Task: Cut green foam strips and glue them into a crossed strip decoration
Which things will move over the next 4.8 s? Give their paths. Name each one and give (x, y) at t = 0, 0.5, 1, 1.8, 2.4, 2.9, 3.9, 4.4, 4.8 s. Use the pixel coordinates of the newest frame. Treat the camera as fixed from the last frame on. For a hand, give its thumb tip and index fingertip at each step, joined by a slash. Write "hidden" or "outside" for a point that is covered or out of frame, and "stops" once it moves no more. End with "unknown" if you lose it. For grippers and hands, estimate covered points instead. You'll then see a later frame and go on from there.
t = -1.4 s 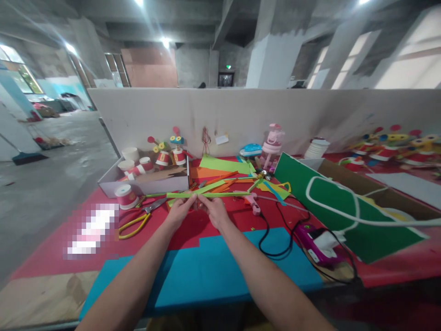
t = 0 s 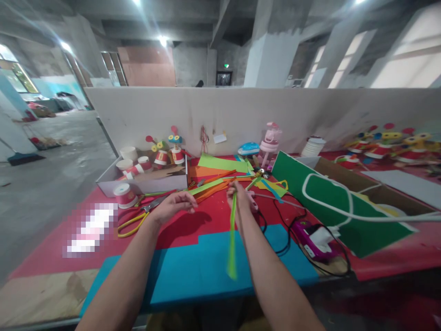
long lime-green strip: (232, 230) (194, 238) (186, 226) (185, 238) (179, 239) (206, 250) (213, 251) (225, 242) (224, 246)
long orange strip: (209, 191) (209, 191) (200, 195) (195, 231) (216, 240) (208, 258) (213, 246) (182, 247) (170, 248)
left hand: (192, 205)/(195, 204) (197, 197)/(197, 201) (184, 189)/(183, 191) (203, 205)/(201, 202) (198, 195)/(199, 201) (206, 203)/(198, 215) (203, 210)/(203, 199) (197, 194)/(197, 199) (202, 201)/(205, 208)
right hand: (233, 177)/(233, 183) (205, 190)/(199, 190) (207, 194)/(200, 195) (213, 184)/(207, 186) (204, 192)/(205, 194) (203, 197)/(203, 201) (198, 197)/(199, 200) (209, 193)/(212, 194) (247, 203)/(250, 198)

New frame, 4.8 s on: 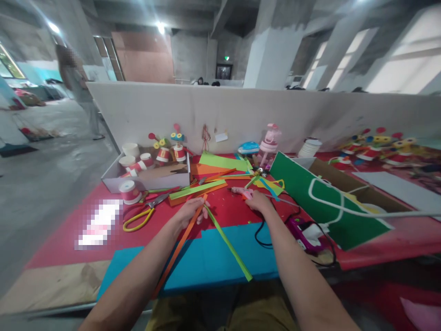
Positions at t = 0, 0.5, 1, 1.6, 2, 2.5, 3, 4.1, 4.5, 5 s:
pink hot glue gun: (246, 193) (242, 186) (223, 191) (220, 194) (220, 194) (220, 194) (219, 194) (232, 193) (240, 195) (243, 195)
left hand: (206, 198)/(208, 205) (205, 198)/(205, 205) (202, 195)/(203, 202) (202, 197)/(204, 203) (201, 197)/(204, 203) (201, 198)/(204, 203) (202, 197)/(204, 203) (201, 198)/(202, 202) (200, 197)/(203, 202) (195, 193)/(197, 197)
right hand: (247, 200)/(250, 196) (244, 185)/(240, 191) (223, 197)/(222, 194) (220, 202)/(219, 197) (220, 201)/(219, 194) (220, 201)/(220, 196) (220, 201)/(219, 195) (230, 196)/(231, 200) (239, 198)/(244, 201) (206, 205)/(210, 203)

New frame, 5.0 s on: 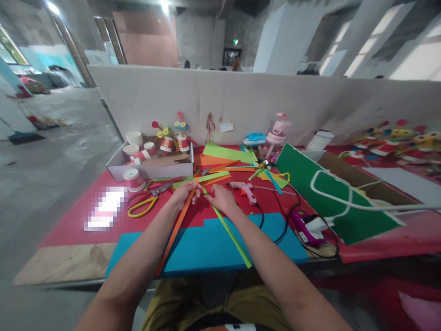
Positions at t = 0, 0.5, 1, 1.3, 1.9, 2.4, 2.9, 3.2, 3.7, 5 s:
long lime-green strip: (226, 227) (233, 230) (248, 235) (247, 235) (232, 220) stops
long orange strip: (177, 227) (179, 226) (179, 226) (179, 226) (178, 225) (180, 226) (182, 227) (182, 228) (182, 228) (186, 236)
left hand: (198, 182)/(200, 187) (198, 182)/(200, 186) (200, 184)/(202, 189) (201, 184)/(202, 189) (201, 184)/(202, 188) (205, 185)/(203, 191) (209, 188)/(206, 193) (210, 189)/(207, 193) (209, 190)/(207, 193) (205, 188)/(202, 190)
right hand: (208, 194)/(213, 193) (213, 195)/(216, 195) (238, 195)/(237, 198) (240, 194)/(238, 198) (213, 184)/(211, 177) (209, 186)/(211, 189) (206, 187)/(209, 191) stops

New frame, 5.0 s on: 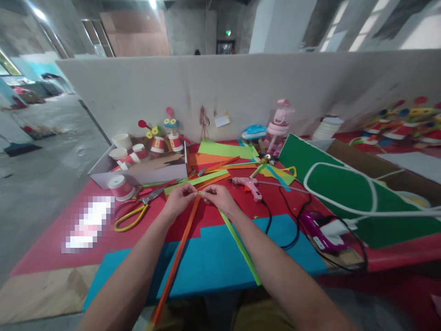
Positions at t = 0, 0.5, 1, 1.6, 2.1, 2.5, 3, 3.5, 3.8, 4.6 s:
long lime-green strip: (232, 232) (231, 226) (174, 216) (255, 201) (254, 188) (251, 188) (252, 184) (244, 177) (245, 175) (186, 151)
long orange strip: (179, 252) (181, 248) (198, 244) (211, 252) (198, 257) (200, 258) (199, 255) (214, 256) (221, 257) (239, 181)
left hand: (199, 193)/(197, 194) (194, 190)/(193, 191) (188, 184)/(187, 186) (200, 189)/(197, 192) (203, 192)/(198, 195) (202, 193)/(198, 194) (203, 193)/(199, 193) (199, 192)/(196, 194) (200, 195)/(197, 197) (192, 187)/(190, 188)
right hand: (199, 193)/(202, 194) (210, 181)/(207, 181) (196, 194)/(197, 182) (201, 188)/(204, 188) (201, 187)/(204, 188) (201, 188)/(203, 189) (203, 187)/(206, 193) (199, 191)/(201, 194) (198, 193)/(201, 194) (199, 186)/(197, 192)

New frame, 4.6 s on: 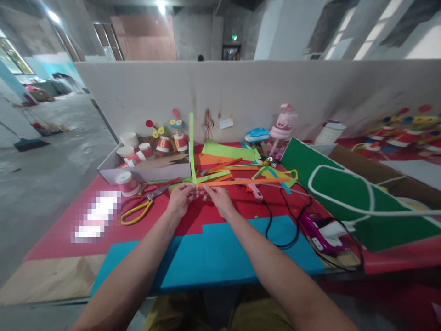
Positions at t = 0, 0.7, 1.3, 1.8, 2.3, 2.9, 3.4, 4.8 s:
long lime-green strip: (192, 150) (180, 155) (183, 155) (194, 162) (193, 163) (192, 162) (185, 166) (185, 163)
long orange strip: (241, 181) (244, 175) (241, 173) (243, 179) (245, 171) (237, 168) (241, 170) (247, 175)
left hand: (196, 185)/(193, 186) (201, 186)/(197, 190) (202, 187)/(198, 191) (203, 187)/(202, 189) (204, 188)/(200, 191) (205, 192)/(201, 194) stops

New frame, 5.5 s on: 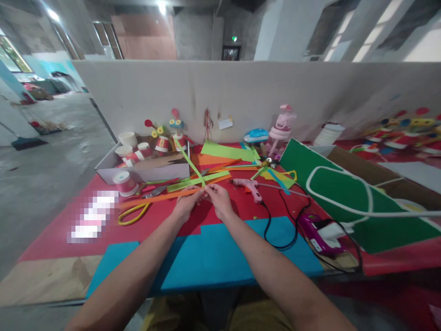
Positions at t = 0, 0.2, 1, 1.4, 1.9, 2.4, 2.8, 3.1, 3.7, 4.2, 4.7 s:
long lime-green strip: (191, 164) (190, 163) (208, 169) (236, 173) (237, 182) (235, 180) (237, 184) (238, 185) (234, 185) (250, 208) (166, 162)
long orange strip: (162, 198) (159, 196) (161, 163) (182, 158) (191, 164) (188, 167) (191, 167) (195, 166) stops
right hand: (204, 185)/(206, 188) (206, 183)/(205, 187) (204, 187)/(205, 188) (206, 184)/(206, 187) (202, 189)/(203, 190) (199, 194)/(202, 194) (201, 191)/(203, 191) (202, 188)/(204, 190) (200, 191)/(203, 191) (202, 188)/(205, 191) (202, 187)/(204, 190)

